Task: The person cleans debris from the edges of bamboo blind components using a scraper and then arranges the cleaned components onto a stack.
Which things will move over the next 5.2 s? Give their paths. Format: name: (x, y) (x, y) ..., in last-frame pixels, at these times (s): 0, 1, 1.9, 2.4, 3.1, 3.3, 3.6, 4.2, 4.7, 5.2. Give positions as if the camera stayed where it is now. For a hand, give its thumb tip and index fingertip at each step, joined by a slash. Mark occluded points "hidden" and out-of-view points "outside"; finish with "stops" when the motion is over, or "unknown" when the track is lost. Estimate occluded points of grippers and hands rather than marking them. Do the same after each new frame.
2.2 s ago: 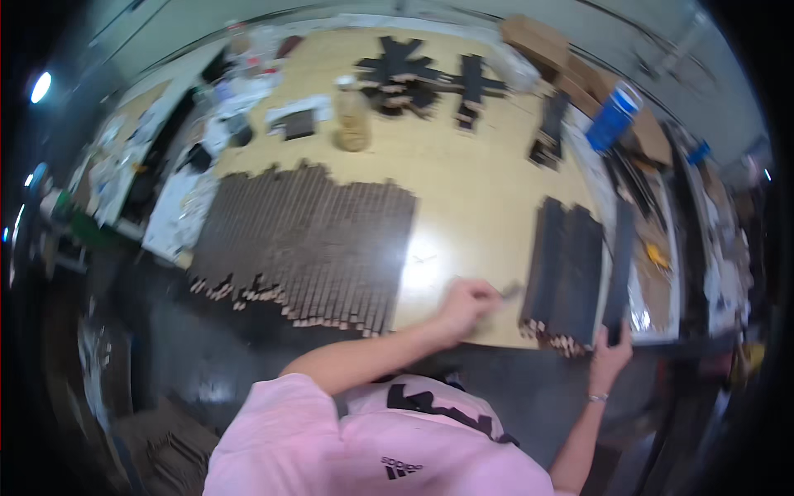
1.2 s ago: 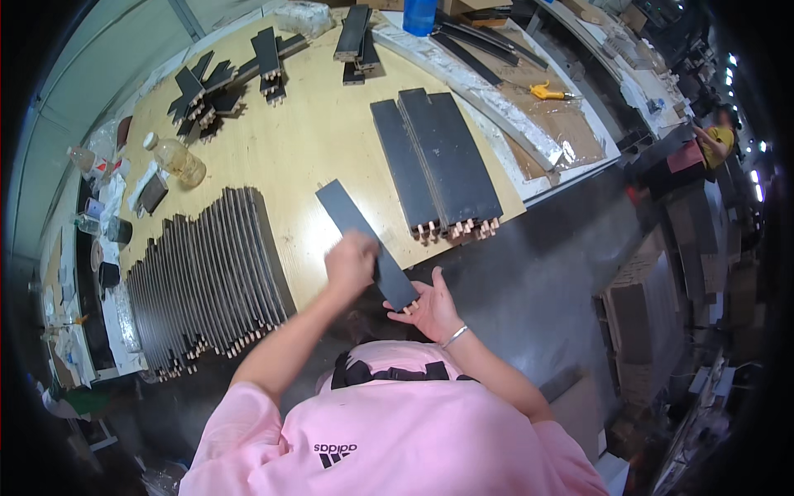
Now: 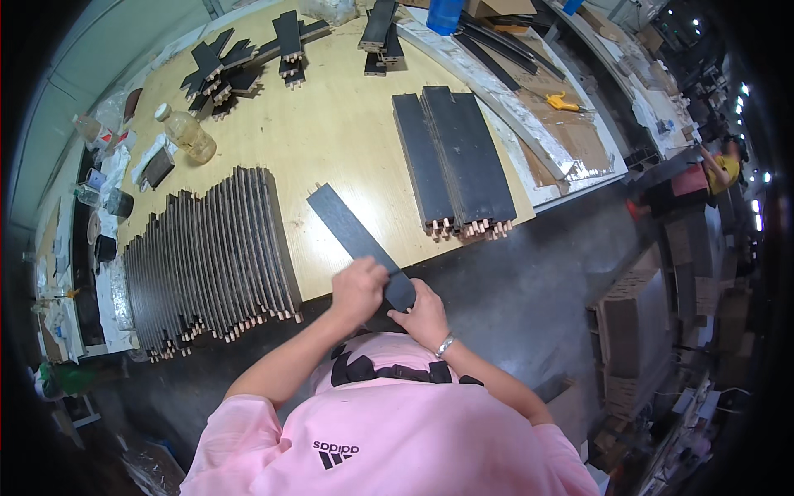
thin metal scraper blade: (392, 272) (367, 262) (362, 231) (350, 166) (394, 254) (409, 284) (387, 236) (347, 176) (359, 223) (374, 283)
black slat with dowel ends: (360, 242) (288, 232) stops
black slat with dowel ends: hidden hidden (399, 206) (379, 233) (369, 229) (379, 222) (363, 224) (382, 243) (376, 244) (353, 225)
left hand: (379, 279)/(380, 280) (359, 276)/(356, 271) (356, 246)/(352, 243) (343, 174)/(342, 175) (407, 322)/(407, 318) (404, 285)/(403, 281) (383, 246)/(378, 245) (341, 186)/(339, 184) (395, 287)/(394, 287) (367, 295)/(363, 292)
right hand: (391, 313)/(408, 284) (331, 308)/(326, 296) (426, 273)/(445, 255) (421, 272)/(400, 286) (439, 263)/(409, 278) (412, 282)/(407, 286) (405, 293)/(412, 272) (399, 304)/(416, 290) (424, 315)/(413, 295) (377, 295)/(390, 293)

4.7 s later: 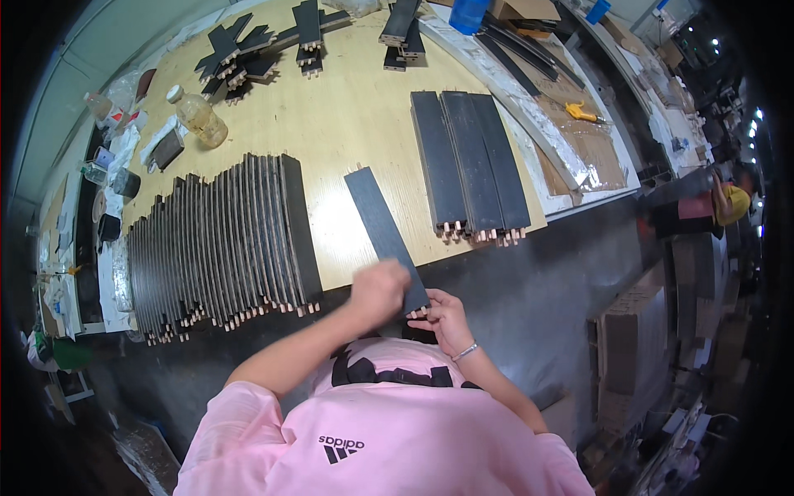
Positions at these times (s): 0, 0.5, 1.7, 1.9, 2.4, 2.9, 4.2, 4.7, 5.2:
thin metal scraper blade: (369, 217) (381, 279) (279, 180) (278, 178) (278, 174) (261, 149) (398, 171) (412, 138) (404, 236)
black slat with dowel ends: (385, 239) (363, 218) (330, 227) (315, 232) (311, 233) (309, 233) hidden hidden hidden
stack of black slats: (469, 162) (469, 162) (469, 162) (469, 162) (469, 162) (469, 162) (461, 160) (477, 126) (481, 128)
black slat with dowel ends: hidden hidden hidden hidden hidden hidden (479, 153) (488, 120) (505, 118)
left hand: (401, 284)/(400, 284) (372, 291)/(368, 288) (270, 187)/(271, 186) (265, 183)/(264, 184) (260, 173)/(262, 171) (251, 156)/(251, 156) (405, 181)/(409, 186) (418, 149)/(424, 151) (406, 247)/(410, 253)
right hand: (427, 314)/(418, 292) (382, 290)/(395, 290) (337, 271)/(344, 238) (325, 283)/(326, 251) (318, 290)/(325, 255) (315, 292)/(322, 256) (482, 198)/(488, 185) (501, 152)/(504, 143) (517, 159)/(524, 148)

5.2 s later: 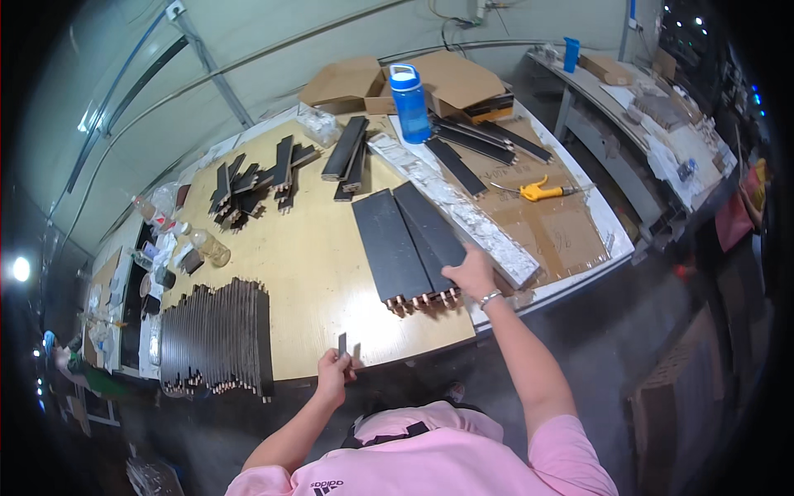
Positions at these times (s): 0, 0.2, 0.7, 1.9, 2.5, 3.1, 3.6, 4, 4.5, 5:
thin metal scraper blade: (341, 345) (336, 357) (327, 324) hidden (332, 322) (339, 343) (346, 361) (352, 377) (315, 368) (327, 366)
black slat with dowel ends: (431, 228) (415, 232) (327, 334) (316, 328) (301, 331) (303, 330) (306, 330) (301, 328) (240, 336) (236, 328)
left hand: (344, 354)/(346, 359) (330, 359)/(339, 365) (325, 332)/(325, 331) (373, 381)/(371, 381) (324, 333)/(323, 332) (329, 309)/(330, 310) (339, 322)/(339, 322) (353, 384)/(350, 381) (309, 377)/(305, 375) (319, 376)/(316, 374)
right hand: (445, 268)/(461, 252) (450, 284)/(461, 263) (382, 377)/(394, 360) (397, 408)/(389, 382) (386, 378)/(387, 367) (383, 378)/(380, 378) (391, 390)/(387, 379) (389, 374)/(387, 374) (312, 396)/(317, 392) (418, 279)/(442, 260)

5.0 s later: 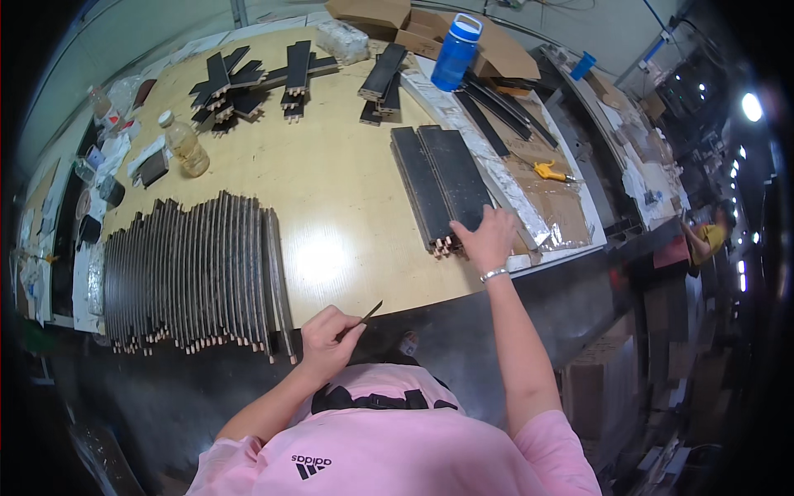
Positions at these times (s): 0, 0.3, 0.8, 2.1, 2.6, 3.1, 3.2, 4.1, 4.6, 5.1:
thin metal scraper blade: (370, 312) (364, 278) (346, 197) (320, 191) (361, 228) (406, 271) (382, 229) (380, 317) (374, 219) (396, 244)
black slat with dowel ends: (462, 180) (434, 207) (377, 260) (374, 267) (394, 255) (437, 262) (442, 263) (409, 264) (396, 279) (391, 276)
left hand: (358, 324)/(356, 323) (355, 292)/(352, 290) (342, 210)/(339, 211) (316, 204)/(313, 205) (352, 235)/(349, 236) (386, 266)/(388, 266) (371, 238)/(372, 238) (365, 320)/(370, 316) (363, 236)/(366, 232) (386, 262)/(387, 260)
right hand: (459, 225)/(486, 211) (441, 267)/(465, 257) (392, 316)/(413, 297) (403, 320)/(416, 302) (404, 320)/(409, 293) (473, 315)/(444, 303) (482, 318)/(451, 305) (452, 310)/(422, 305) (434, 314)/(401, 322) (446, 308)/(406, 313)

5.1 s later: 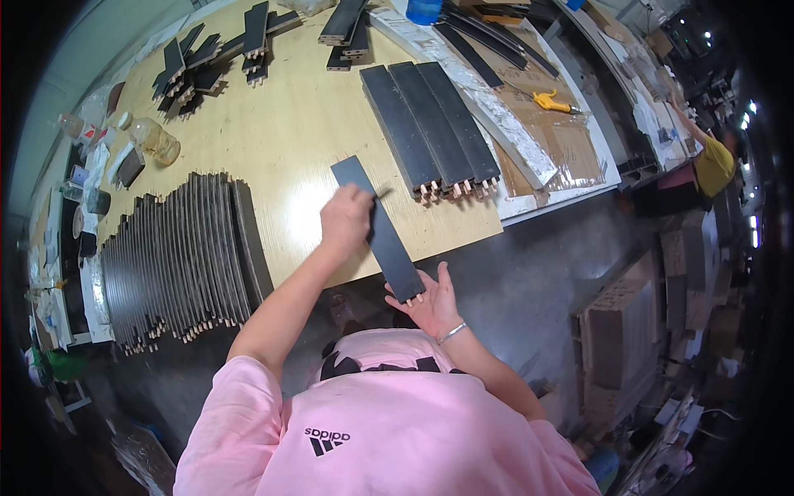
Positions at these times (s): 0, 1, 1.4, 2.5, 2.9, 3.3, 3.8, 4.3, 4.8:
thin metal scraper blade: (381, 195) (365, 289) (360, 282) (340, 173) (371, 196) (364, 181) (401, 266) (365, 220) (324, 167)
black slat with dowel ends: (380, 231) (285, 226) (264, 239) stops
black slat with dowel ends: hidden hidden (455, 115) (399, 215) (383, 227) (371, 226) (366, 216) (373, 217) (381, 225)
left hand: (373, 216)/(374, 214) (351, 302)/(349, 293) (343, 298)/(343, 290) (328, 193)/(326, 188) (355, 208)/(357, 206) (355, 200)/(355, 198) (391, 274)/(392, 273) (393, 284)/(395, 282) (316, 186)/(314, 184)
right hand: (445, 260)/(402, 268) (318, 299)/(327, 293) (438, 184)/(469, 156) (420, 278)/(444, 260) (396, 283)/(419, 269) (394, 286)/(395, 277) (399, 302)/(397, 283) (432, 281)/(415, 271) (408, 286)/(417, 270)

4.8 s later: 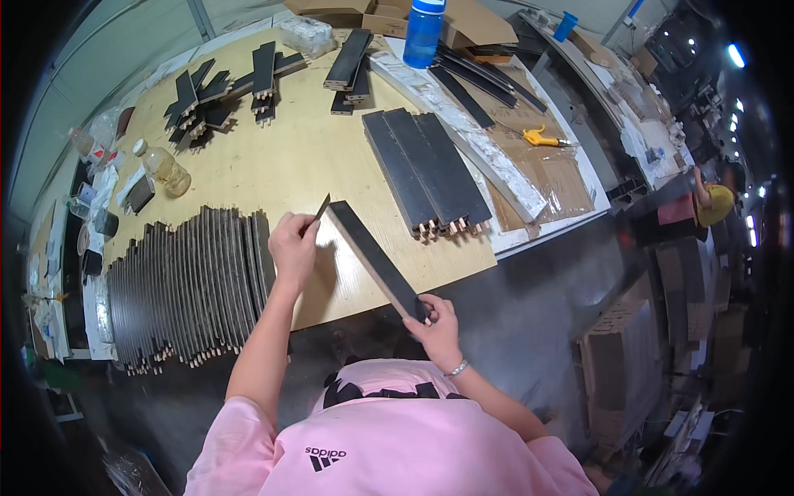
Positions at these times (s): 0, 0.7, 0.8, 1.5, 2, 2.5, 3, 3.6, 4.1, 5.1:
thin metal scraper blade: (323, 208) (349, 222) (352, 224) (391, 294) (359, 244) (388, 233) (398, 247) (380, 247) hidden hidden
black slat with dowel ends: (377, 262) (369, 264) (366, 266) (309, 255) hidden hidden hidden hidden hidden hidden
left hand: (316, 226)/(313, 225) (367, 270)/(366, 271) (354, 248)/(353, 249) (378, 306)/(377, 300) (350, 255)/(350, 252) (384, 245)/(385, 243) (388, 260)/(389, 258) (374, 261)/(370, 260) unknown
right hand: (405, 318)/(413, 303) (438, 300)/(411, 309) (439, 301)/(410, 310) (340, 328)/(339, 317) (378, 322)/(381, 319) (458, 357)/(457, 357) (509, 271)/(516, 265) (437, 208)/(456, 196) (404, 201)/(424, 177) (425, 245)/(451, 220)

